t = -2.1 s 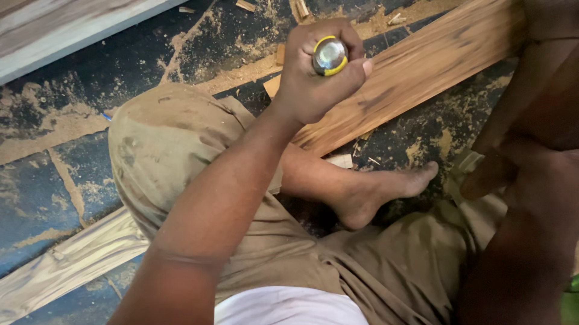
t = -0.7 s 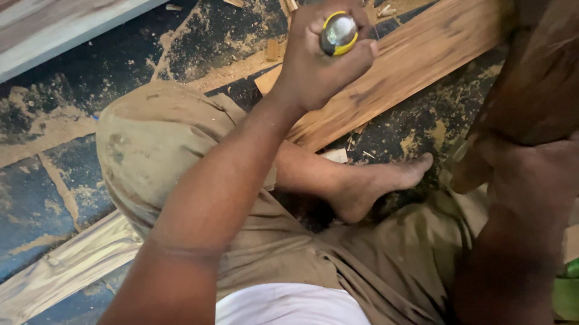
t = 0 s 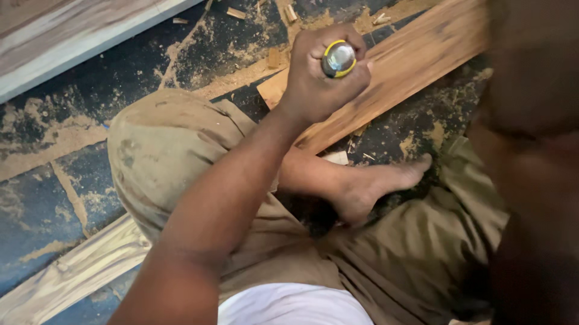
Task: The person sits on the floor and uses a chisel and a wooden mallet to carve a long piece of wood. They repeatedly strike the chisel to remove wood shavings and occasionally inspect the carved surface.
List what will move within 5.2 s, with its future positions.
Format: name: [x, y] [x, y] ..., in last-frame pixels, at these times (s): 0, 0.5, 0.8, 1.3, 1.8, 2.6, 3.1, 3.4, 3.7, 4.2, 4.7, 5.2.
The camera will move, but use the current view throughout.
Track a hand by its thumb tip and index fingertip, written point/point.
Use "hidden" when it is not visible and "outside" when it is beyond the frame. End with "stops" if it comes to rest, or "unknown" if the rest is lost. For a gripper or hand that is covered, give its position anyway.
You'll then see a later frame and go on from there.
yellow-handled chisel: [338, 59] [344, 67] [347, 70] hidden hidden [312, 89] [290, 95] [278, 115] [240, 95] [246, 71] outside [255, 17]
wooden mallet: [534, 72] [413, 54] [509, 55] [406, 66] [413, 56] [430, 65] [401, 52] [380, 57] [403, 58] [554, 62] hidden hidden
left hand: [367, 75]/[356, 60] [360, 87]/[349, 49] [361, 81]/[354, 51] [363, 79]/[364, 57] [366, 68]/[363, 48] [358, 75]/[356, 57] [335, 66]/[330, 57] [329, 74]/[326, 59] [279, 38]/[276, 45] [273, 44]/[265, 38] outside [260, 33]/[256, 1]
right hand: [474, 116]/[497, 86] [481, 92]/[517, 30] [478, 94]/[514, 46] [464, 82]/[504, 40] [471, 97]/[514, 58] [474, 105]/[520, 67] [465, 106]/[499, 58] [430, 94]/[471, 58] [441, 122]/[481, 64] [482, 133]/[560, 68] [548, 17]/outside outside

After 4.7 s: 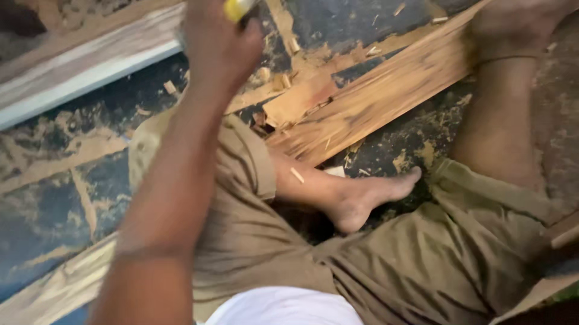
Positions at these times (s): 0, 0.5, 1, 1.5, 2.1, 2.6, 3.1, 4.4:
yellow-handled chisel: [237, 9] [275, 45] [234, 58] stops
long notched wooden plank: [339, 122] [339, 122] [339, 122] [339, 122] [323, 104] [289, 56] [279, 68] [282, 64]
left hand: [256, 27]/[256, 12] [277, 64]/[276, 40] [275, 91]/[275, 82] [159, 179]/[151, 163] [185, 134]/[177, 115] [180, 114]/[171, 97] [189, 139]/[180, 123] [167, 118]/[162, 106]
right hand: [506, 52]/outside [503, 7]/outside [527, 0]/outside [519, 43]/[518, 22] [356, 79]/[366, 107] [330, 72]/[328, 74] [287, 124]/[282, 118] [320, 87]/[346, 71]

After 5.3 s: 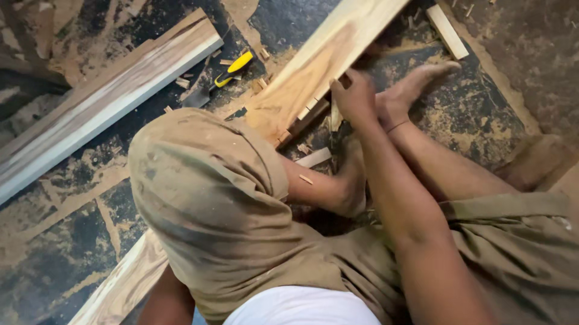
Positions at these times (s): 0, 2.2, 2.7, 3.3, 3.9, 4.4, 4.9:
yellow-handled chisel: [222, 80] hidden hidden [387, 90] [333, 144] [327, 162] [313, 154]
wooden mallet: [532, 162] hidden hidden [484, 82] [530, 82] [513, 72] [519, 71]
long notched wooden plank: [294, 90] [287, 134] stops

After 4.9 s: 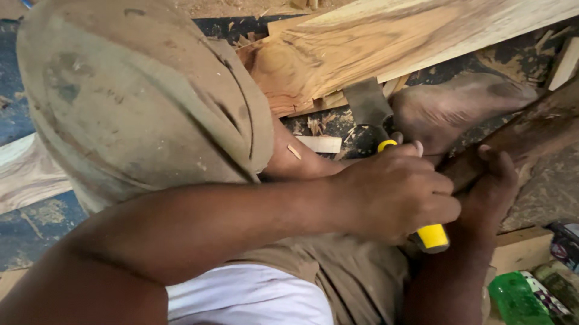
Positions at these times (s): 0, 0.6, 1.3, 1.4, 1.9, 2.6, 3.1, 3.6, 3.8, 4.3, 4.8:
yellow-handled chisel: [389, 149] [388, 150] [393, 142] [389, 142] [451, 143] [439, 98] [401, 67] [349, 194] [344, 185] [338, 173] [328, 170]
wooden mallet: [538, 128] [543, 128] [542, 128] [539, 128] outside outside [534, 106] [549, 115] [543, 124] [525, 130] [528, 135]
left hand: [422, 219]/[429, 216] [421, 222]/[426, 220] [423, 218]/[441, 212] [418, 218]/[435, 212] [450, 158]/[478, 148] [436, 121]/[457, 100] [445, 57]/[444, 36] [365, 264]/[369, 262] [368, 255]/[366, 252] [367, 243]/[362, 240] [356, 250]/[354, 239]
right hand: [486, 152]/[482, 150] [491, 151]/[488, 147] [488, 153]/[483, 153] [487, 152]/[481, 152] [515, 174]/[565, 147] [573, 173]/outside [499, 166]/[555, 161] [474, 174]/[544, 137] [480, 177]/[545, 145] [472, 178]/[524, 147] [475, 176]/[520, 149]

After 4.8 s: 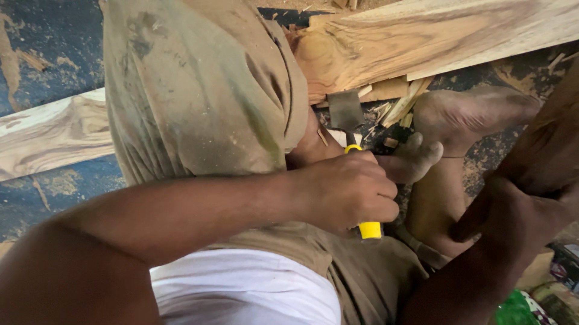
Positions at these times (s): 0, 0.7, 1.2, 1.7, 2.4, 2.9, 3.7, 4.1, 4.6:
yellow-handled chisel: [353, 151] [357, 148] [378, 193] hidden hidden hidden [355, 194] [349, 172] [349, 169]
wooden mallet: [547, 140] [548, 130] [578, 151] [464, 138] [449, 128] [443, 135] [501, 138] [501, 124] [497, 130]
left hand: [372, 231]/[372, 218] [380, 228]/[379, 214] [383, 213]/[404, 202] [371, 134]/[408, 70] [355, 113]/[370, 82] [361, 121]/[383, 61] [361, 267]/[364, 261] [371, 240]/[371, 240] [374, 235]/[375, 237]
right hand: [492, 178]/[539, 154] [489, 181]/[546, 151] [490, 191]/[566, 169] [504, 174]/outside [471, 162]/[564, 139] [477, 164]/[567, 154] [460, 168]/[474, 152] [459, 168]/[466, 151] [458, 166]/[471, 146]

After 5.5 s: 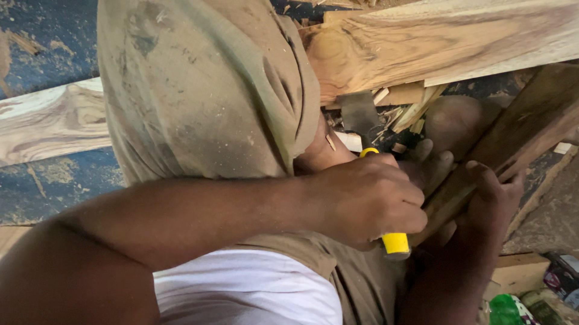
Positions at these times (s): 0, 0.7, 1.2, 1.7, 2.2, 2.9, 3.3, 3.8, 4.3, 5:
yellow-handled chisel: [370, 154] [368, 153] [379, 150] hidden hidden hidden hidden hidden [403, 108] [404, 169]
wooden mallet: [525, 128] [523, 129] [532, 137] [494, 162] [503, 169] [530, 181] [521, 203] [523, 206] [476, 214] [498, 161]
left hand: [384, 234]/[394, 228] [381, 232]/[391, 226] [386, 228]/[409, 220] [412, 135]/[407, 127] [397, 97]/[395, 90] [393, 89]/[398, 80] [388, 90]/[395, 80] [389, 83]/[401, 72] [405, 117]/[419, 105] [402, 249]/[414, 242]
right hand: [475, 167]/[494, 143] [473, 167]/[489, 147] [470, 174]/[502, 157] [479, 204]/outside [497, 201]/outside [519, 208]/outside [525, 213]/outside [501, 227]/outside [466, 203]/[510, 187] [452, 183]/[505, 178]

